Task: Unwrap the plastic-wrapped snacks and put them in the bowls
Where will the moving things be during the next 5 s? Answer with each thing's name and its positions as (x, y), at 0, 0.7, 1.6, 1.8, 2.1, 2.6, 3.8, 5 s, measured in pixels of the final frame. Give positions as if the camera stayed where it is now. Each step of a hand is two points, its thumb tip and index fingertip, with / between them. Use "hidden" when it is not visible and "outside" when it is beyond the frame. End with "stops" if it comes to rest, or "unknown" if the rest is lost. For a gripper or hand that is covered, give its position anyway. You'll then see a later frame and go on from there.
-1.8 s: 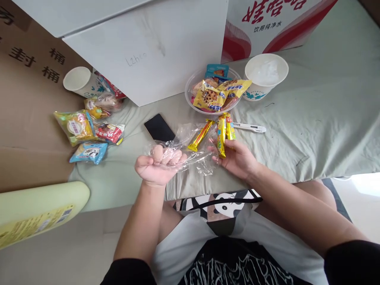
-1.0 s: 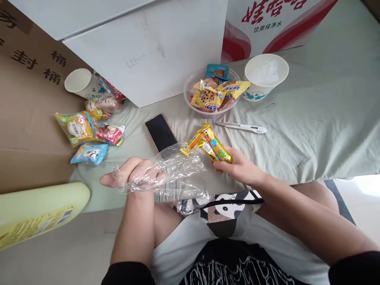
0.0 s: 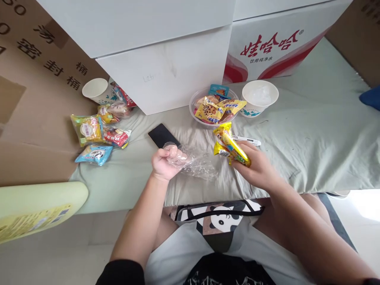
bunch of yellow snack bars: (230, 144) (215, 97) stops
clear plastic wrap: (191, 162) (189, 162) (176, 168) (174, 190) (196, 190) (218, 188) (207, 155) (202, 160)
left hand: (171, 149)/(165, 159) (174, 156)/(167, 159) (162, 168)/(162, 171) (145, 200)/(162, 195) (165, 166)/(173, 178) (181, 162)/(178, 176) (171, 145)/(161, 133) (174, 142)/(168, 146)
right hand: (233, 163)/(228, 158) (215, 93)/(218, 82) (204, 117)/(198, 102) (198, 173)/(191, 142) (198, 180)/(202, 183) (214, 168)/(215, 171) (234, 147)/(235, 140) (236, 145)/(239, 141)

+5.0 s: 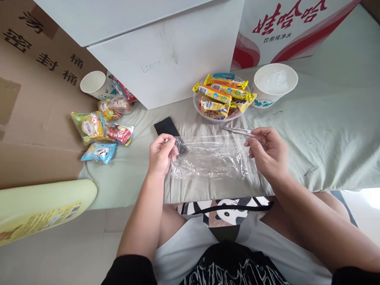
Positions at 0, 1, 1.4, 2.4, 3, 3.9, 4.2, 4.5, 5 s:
left hand: (178, 138)/(172, 142) (180, 144)/(178, 146) (183, 144)/(181, 148) (189, 146)/(186, 150) (176, 138)/(172, 142) (168, 141)/(199, 136) (208, 151)/(206, 148) (194, 153)/(191, 155) (201, 153)/(193, 134)
right hand: (247, 140)/(250, 136) (246, 141)/(249, 135) (244, 142)/(246, 139) (241, 144)/(242, 144) (248, 135)/(254, 129) (215, 163)/(219, 165) (224, 150)/(219, 145) (236, 147)/(232, 158) (222, 156)/(229, 141)

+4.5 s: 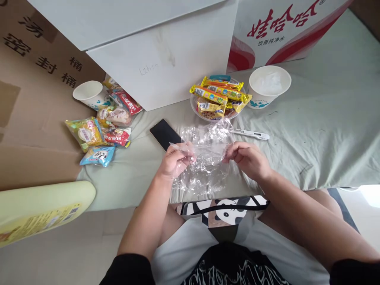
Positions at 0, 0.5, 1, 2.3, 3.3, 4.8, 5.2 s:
bunch of yellow snack bars: (217, 91) (217, 91) (217, 91) (217, 91) (217, 91) (299, 85) (317, 89)
clear plastic wrap: (203, 158) (208, 157) (213, 157) (217, 159) hidden outside outside
clear plastic snack bowl: (217, 103) (217, 103) (217, 103) (217, 103) (217, 103) (274, 99) (290, 100)
left hand: (191, 153)/(189, 155) (198, 153)/(191, 135) (200, 153)/(200, 149) (219, 162)/(216, 150) (276, 77)/(283, 74) (284, 111)/(275, 98) (352, 56)/(364, 45)
right hand: (232, 147)/(228, 158) (219, 156)/(225, 141) (222, 151)/(224, 150) (222, 168)/(231, 169) (305, 97)/(294, 111) (319, 101)/(326, 86) (336, 108)/(347, 88)

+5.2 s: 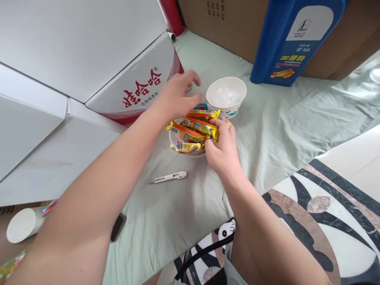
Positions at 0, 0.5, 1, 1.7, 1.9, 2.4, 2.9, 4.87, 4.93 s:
bunch of yellow snack bars: (195, 127) (193, 128) (227, 83) (208, 46) stops
clear plastic snack bowl: (192, 136) (191, 136) (222, 94) (206, 64) stops
white paper cup with teal print: (226, 97) (215, 66) (193, 34) (193, 34) (193, 34) hidden hidden hidden hidden
white paper cup with teal print: (25, 225) (25, 225) (25, 225) (25, 225) (25, 225) (25, 225) (25, 225) outside outside
pink ribbed plastic bowl: hidden hidden hidden hidden hidden (38, 191) (38, 191) outside outside
heap of plastic-wrapped snacks: hidden hidden hidden hidden hidden hidden outside (1, 232) (6, 236)
left hand: (194, 102)/(197, 90) (210, 71)/(208, 73) (215, 125)/(220, 115) (210, 106)/(219, 99) (176, 159)/(182, 153) (124, 233)/(127, 237) (40, 280)/(54, 276) (58, 258)/(53, 264) (60, 258)/(57, 257)
right hand: (209, 143)/(208, 123) (212, 140)/(208, 122) (215, 136)/(231, 106) (218, 132)/(222, 118) (197, 151)/(198, 139) (149, 230)/(148, 223) (14, 254)/(9, 250) outside outside

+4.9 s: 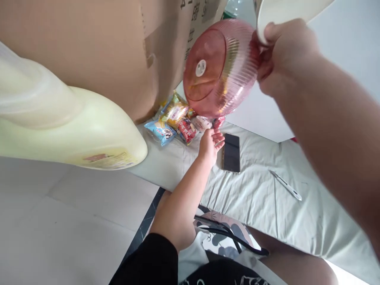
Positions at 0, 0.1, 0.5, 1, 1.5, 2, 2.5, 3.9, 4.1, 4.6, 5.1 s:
white paper cup with teal print: (288, 14) (298, 18) outside (308, 122) (280, 149) stops
pink ribbed plastic bowl: (221, 69) (221, 73) (253, 33) (295, 114) (318, 159) stops
white utility knife: (287, 186) (287, 186) (287, 186) (287, 186) (287, 186) (280, 176) (292, 180) (281, 184) (272, 182) (304, 184) (304, 184)
green-edged cracker packs: hidden hidden (244, 135) (244, 135) (244, 135) (245, 134) hidden (261, 168) (263, 169) (262, 170) (254, 175)
clear plastic wrap: hidden hidden (243, 134) (243, 134) (243, 134) (246, 135) hidden (267, 173) (269, 174) (273, 179) (259, 172)
heap of plastic-wrapped snacks: (220, 75) (222, 82) (209, 98) stops
left hand: (212, 129)/(217, 131) (208, 129)/(218, 130) (203, 125)/(219, 126) (224, 134)/(238, 139) (247, 137)/(255, 148) (247, 145)/(257, 134) unknown
right hand: (263, 33)/(262, 29) (264, 41)/(267, 41) (340, 29)/(319, 6) unknown

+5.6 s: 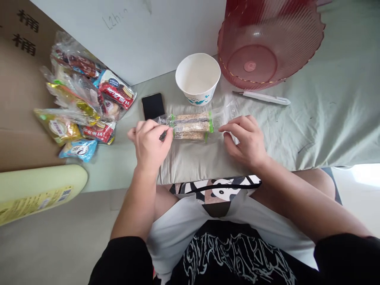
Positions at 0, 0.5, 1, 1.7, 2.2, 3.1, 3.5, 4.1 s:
green-edged cracker packs: (191, 126) (194, 130) (229, 115) (241, 87) (252, 60) stops
clear plastic wrap: (195, 123) (192, 132) (225, 102) (185, 116) (209, 153) (204, 138) (197, 132) (237, 153)
left hand: (171, 131)/(172, 135) (185, 122)/(184, 126) (194, 29)/(195, 80) (147, 111)/(151, 124) (163, 113)/(164, 129) (156, 114)/(165, 133) (143, 124)/(156, 130) (155, 129)/(165, 129)
right hand: (225, 134)/(216, 135) (212, 151)/(207, 136) (255, 106)/(229, 109) unknown

